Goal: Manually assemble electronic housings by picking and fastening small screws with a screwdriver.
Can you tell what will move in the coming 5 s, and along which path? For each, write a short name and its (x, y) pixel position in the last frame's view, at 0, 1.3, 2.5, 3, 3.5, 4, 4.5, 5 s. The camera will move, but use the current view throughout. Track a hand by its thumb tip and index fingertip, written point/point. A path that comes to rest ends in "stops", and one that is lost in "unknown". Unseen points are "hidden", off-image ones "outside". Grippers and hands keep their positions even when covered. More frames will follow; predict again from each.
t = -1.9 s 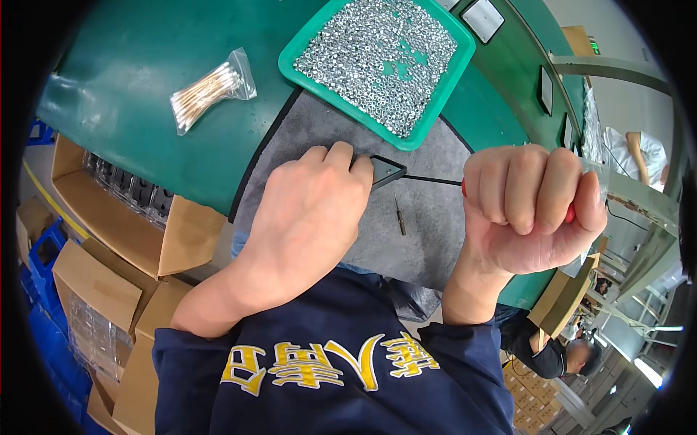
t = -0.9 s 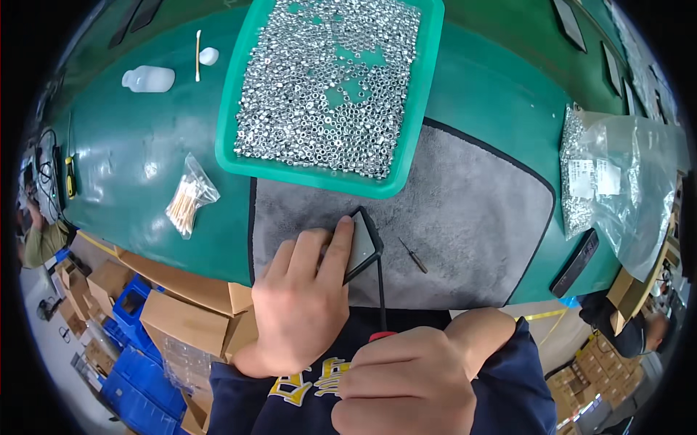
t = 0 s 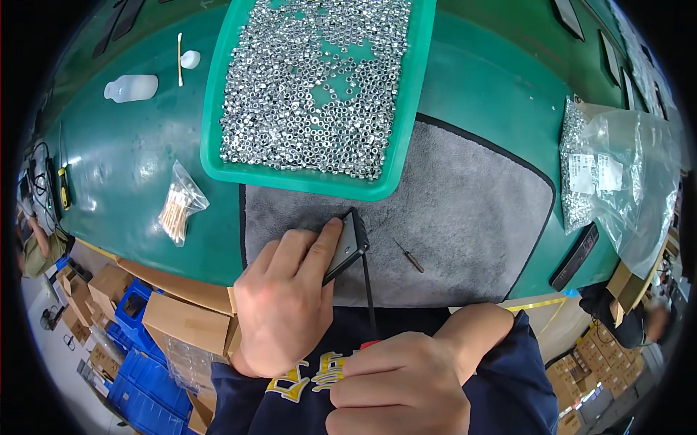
red and black screwdriver: (374, 338) (378, 340) (376, 337) (384, 332) (401, 296) (390, 319) (483, 169) (471, 148)
black housing with silver panel: (342, 247) (346, 249) (348, 251) (352, 246) (356, 215) (358, 215) (353, 212) (324, 221)
left hand: (314, 278)/(334, 223) (316, 272)/(334, 223) (318, 272)/(333, 224) (324, 268)/(333, 223) (325, 246)/(330, 228) (322, 246)/(325, 246) (325, 245)/(326, 229) (314, 247)/(309, 238)
right hand: outside/(348, 431) (298, 431)/(339, 429) (288, 427)/(326, 423) (292, 429)/(338, 423) outside/(438, 412) unknown

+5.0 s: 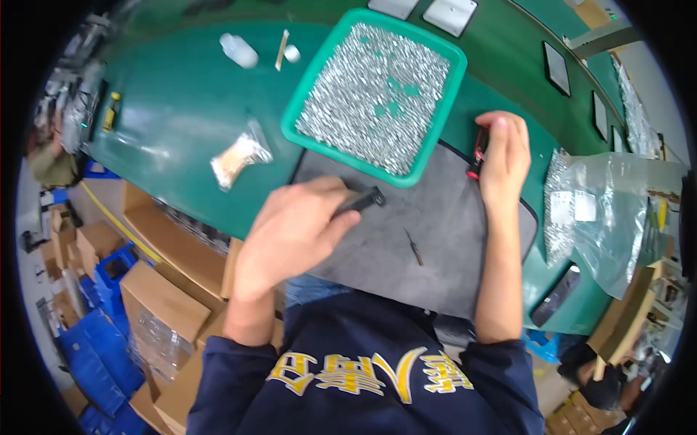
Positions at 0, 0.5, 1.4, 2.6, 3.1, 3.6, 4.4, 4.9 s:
black housing with silver panel: (355, 203) outside stops
black housing with silver panel: (392, 5) (392, 5) outside (395, 205) (399, 201) (395, 200) (395, 200) (389, 206)
left hand: (344, 217)/(341, 210) outside outside (353, 241)/(347, 207) (362, 229)/(351, 196) (348, 221)/(346, 210) (354, 224)/(355, 214) (347, 228)/(349, 222)
right hand: (495, 119)/(481, 125) (507, 117)/(487, 120) (493, 119)/(477, 125) (410, 106)/(403, 88) (418, 91)/(421, 88) (432, 159)/(431, 157) (401, 214)/(399, 204) (395, 225)/(391, 217)

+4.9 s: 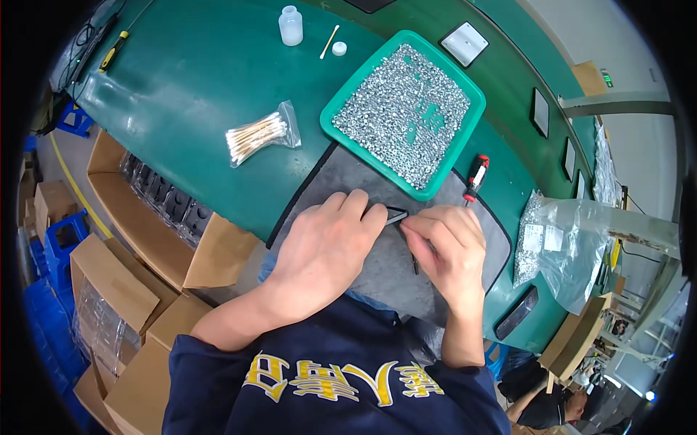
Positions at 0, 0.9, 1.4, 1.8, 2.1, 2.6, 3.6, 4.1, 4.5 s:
red and black screwdriver: (472, 191) (475, 177) (505, 182) (486, 216) (460, 222) (458, 221) (402, 259) (444, 243) (409, 258)
right hand: (406, 233)/(408, 226) (464, 176)/(482, 162) (527, 166)/(524, 134) (581, 199)/(554, 232) (566, 201)/(531, 252) (563, 203)/(528, 252) (374, 359)/(400, 347) (508, 312)/(481, 324) (366, 362)/(379, 352)

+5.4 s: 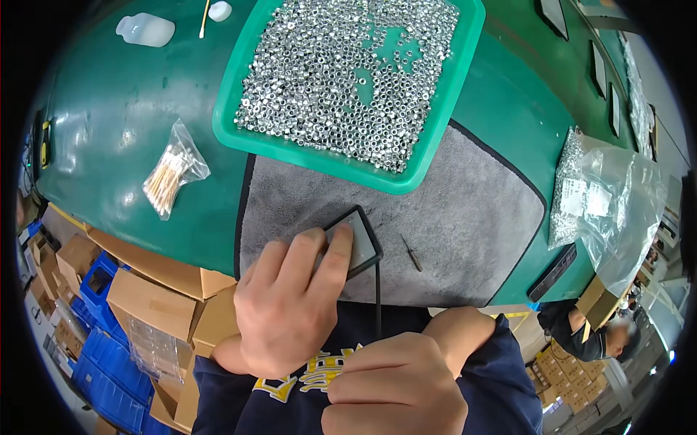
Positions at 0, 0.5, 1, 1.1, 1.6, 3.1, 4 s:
red and black screwdriver: (379, 335) (381, 336) (379, 333) (376, 333) (439, 305) (409, 320) (385, 330)
black housing with silver panel: (357, 241) (352, 237) (356, 242) (353, 240) (372, 227) (369, 226) (358, 239)
left hand: (327, 265)/(346, 230) (323, 261)/(346, 225) (325, 261)/(345, 225) (326, 260)/(347, 224) (335, 253)/(343, 225) (332, 251)/(343, 230) (329, 256)/(345, 220)
right hand: outside outside/(361, 432) outside outside/(341, 434) outside/(476, 415) outside/(420, 421) outside/(359, 432)

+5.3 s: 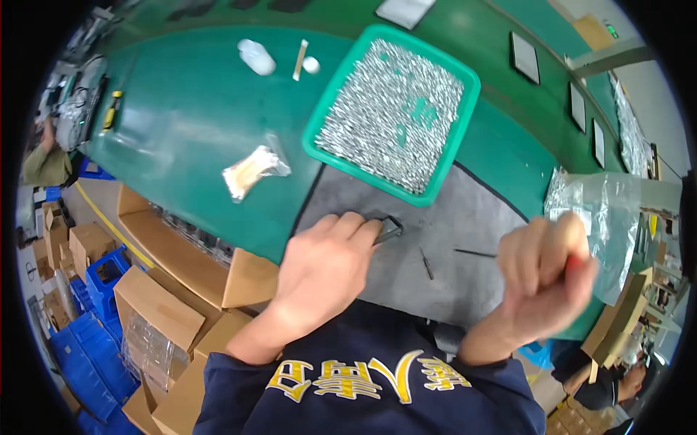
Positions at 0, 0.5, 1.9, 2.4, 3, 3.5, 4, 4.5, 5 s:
red and black screwdriver: (501, 257) (501, 176) (482, 167) stops
black housing with silver panel: (383, 231) (383, 238) (386, 238) (389, 235) (359, 160) (296, 25) outside stops
black housing with silver panel: (405, 9) (405, 9) (405, 9) (405, 9) (405, 9) (405, 9) (405, 9) outside (249, 233)
left hand: (364, 246)/(374, 225) (376, 234)/(372, 230) (368, 244)/(370, 239) (369, 239)/(372, 236) (352, 243)/(352, 236) (302, 23)/(292, 34) outside (394, 14)/outside (382, 146)/(351, 90)
right hand: (556, 245)/(533, 263) (528, 165)/(521, 153) outside/(243, 421) unknown

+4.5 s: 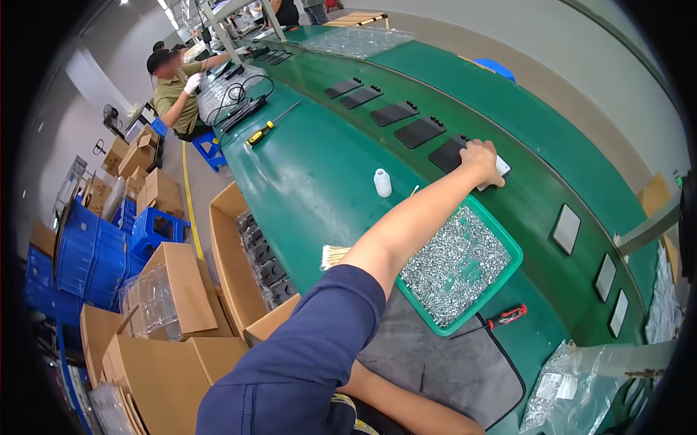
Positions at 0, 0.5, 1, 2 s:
black housing with silver panel: (493, 172) (384, 274) (311, 325) (389, 356)
left hand: (496, 179)/(482, 148) (436, 280)/(436, 238) (352, 333)/(357, 314) (376, 358)/(387, 350)
right hand: (296, 367)/(285, 349) (312, 374)/(324, 367) (388, 357)/(391, 353) (453, 267)/(452, 262)

